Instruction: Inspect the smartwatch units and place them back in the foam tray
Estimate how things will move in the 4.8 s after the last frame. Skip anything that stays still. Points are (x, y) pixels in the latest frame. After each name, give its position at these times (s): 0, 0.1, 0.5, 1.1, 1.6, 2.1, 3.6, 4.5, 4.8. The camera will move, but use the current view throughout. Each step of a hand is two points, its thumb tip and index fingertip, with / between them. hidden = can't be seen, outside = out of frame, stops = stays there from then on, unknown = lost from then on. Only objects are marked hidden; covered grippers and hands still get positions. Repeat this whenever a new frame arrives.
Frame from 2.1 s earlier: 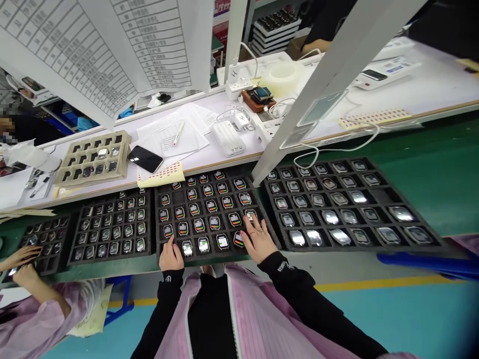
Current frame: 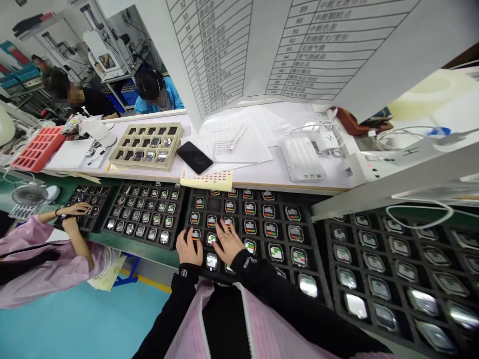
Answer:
left hand: (196, 241)/(191, 230) (197, 236)/(192, 224) (200, 231)/(196, 219) (195, 238)/(183, 223) (198, 236)/(191, 221) (200, 233)/(193, 220) (190, 234)/(183, 224) stops
right hand: (214, 241)/(214, 223) (219, 242)/(218, 223) (235, 241)/(237, 222) (228, 247)/(229, 228) (213, 241)/(213, 224) (231, 245)/(233, 225) (288, 246)/(308, 233) (281, 272)/(314, 258) (300, 261)/(319, 244)

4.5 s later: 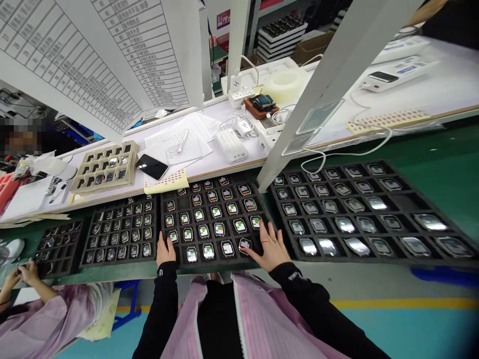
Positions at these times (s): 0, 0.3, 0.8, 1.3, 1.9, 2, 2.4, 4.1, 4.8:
left hand: (168, 238)/(160, 232) (168, 238)/(160, 232) (167, 238)/(160, 232) (164, 239)/(161, 235) (162, 241)/(162, 239) (162, 241)/(162, 239) (162, 242)/(163, 239) (162, 254)/(161, 244) (162, 248)/(164, 245)
right hand: (246, 243)/(263, 221) (257, 229)/(263, 209) (249, 218)/(254, 203) (246, 203)/(251, 190) (229, 210)/(229, 196) (228, 209)/(228, 197) (219, 239)/(210, 240) (205, 268)/(214, 287) (215, 210)/(215, 196)

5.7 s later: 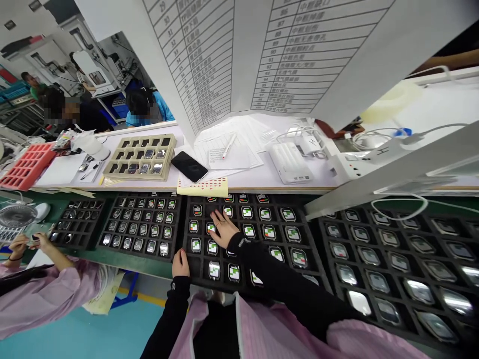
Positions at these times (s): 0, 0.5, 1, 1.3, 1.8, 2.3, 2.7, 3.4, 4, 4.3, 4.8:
square smartwatch unit: (214, 269) (214, 269) (214, 269) (214, 269) (214, 269) (214, 269) (214, 269) (215, 268) (218, 265) (221, 260) (227, 263)
square smartwatch unit: (280, 280) (280, 280) (280, 280) (280, 280) (280, 280) (280, 280) (280, 280) (280, 280) (282, 271) (260, 268) (253, 270)
left hand: (182, 252)/(183, 249) (182, 252)/(184, 249) (181, 251)/(183, 249) (181, 251)/(184, 249) (181, 250)/(183, 248) (182, 252)/(182, 247) (202, 263)/(206, 256) (214, 275)/(217, 257) (224, 277)/(219, 253) (224, 258)/(223, 245) (224, 266)/(226, 245)
right hand: (210, 230)/(211, 214) (204, 220)/(207, 202) (215, 207)/(225, 194) (224, 209)/(232, 195) (242, 206)/(254, 195) (269, 210)/(278, 199) (295, 263)/(286, 263) (287, 269)/(281, 270) (288, 263)/(278, 261) (256, 272)/(250, 248) (246, 272)/(246, 252)

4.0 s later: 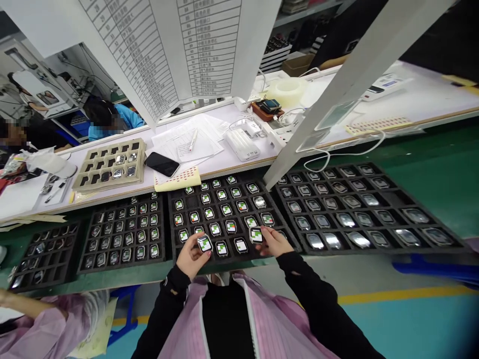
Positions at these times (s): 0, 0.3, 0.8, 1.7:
square smartwatch unit: (204, 243) (203, 234) (208, 233) (208, 235)
square smartwatch unit: (256, 234) (233, 228) stops
left hand: (210, 252)/(204, 235) (205, 231)/(204, 224) (206, 236)/(205, 221) (211, 233)/(210, 224)
right hand: (259, 226)/(253, 229) (231, 232)/(226, 219) (223, 233)/(222, 222) (226, 234)/(223, 222)

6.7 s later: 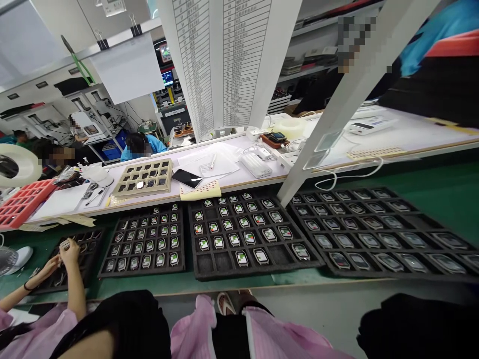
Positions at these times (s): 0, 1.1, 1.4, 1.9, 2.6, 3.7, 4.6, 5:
square smartwatch unit: hidden (227, 214) (242, 198) (257, 183) (248, 169) (249, 170) (249, 177) (247, 181)
square smartwatch unit: hidden hidden (271, 198) (277, 179) (272, 163) (275, 166) (273, 172) (271, 177)

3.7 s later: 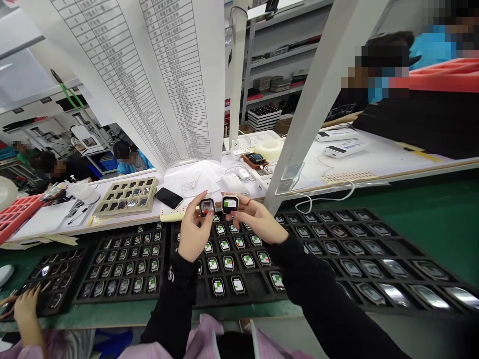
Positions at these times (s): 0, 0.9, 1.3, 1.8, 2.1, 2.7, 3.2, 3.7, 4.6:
square smartwatch unit: (207, 207) (208, 213) (208, 216) (209, 237) (205, 280) (201, 288) (203, 290) (202, 281) (222, 238)
square smartwatch unit: (230, 204) (228, 210) (228, 214) (255, 278) (256, 283) (256, 281) (256, 281) (256, 281) hidden
left hand: (214, 212)/(205, 192) (216, 218)/(208, 200) (213, 218)/(209, 204) (216, 245)/(209, 226) (208, 287)/(205, 268) (206, 298)/(201, 275) (201, 302)/(199, 277) (208, 291)/(202, 274) (222, 248)/(224, 227)
right hand: (229, 212)/(221, 194) (227, 216)/(218, 200) (227, 222)/(219, 207) (251, 286)/(248, 268) (259, 292)/(250, 272) (287, 276)/(284, 279) (281, 273)/(279, 277) (225, 268)/(222, 263) (218, 240)/(216, 228)

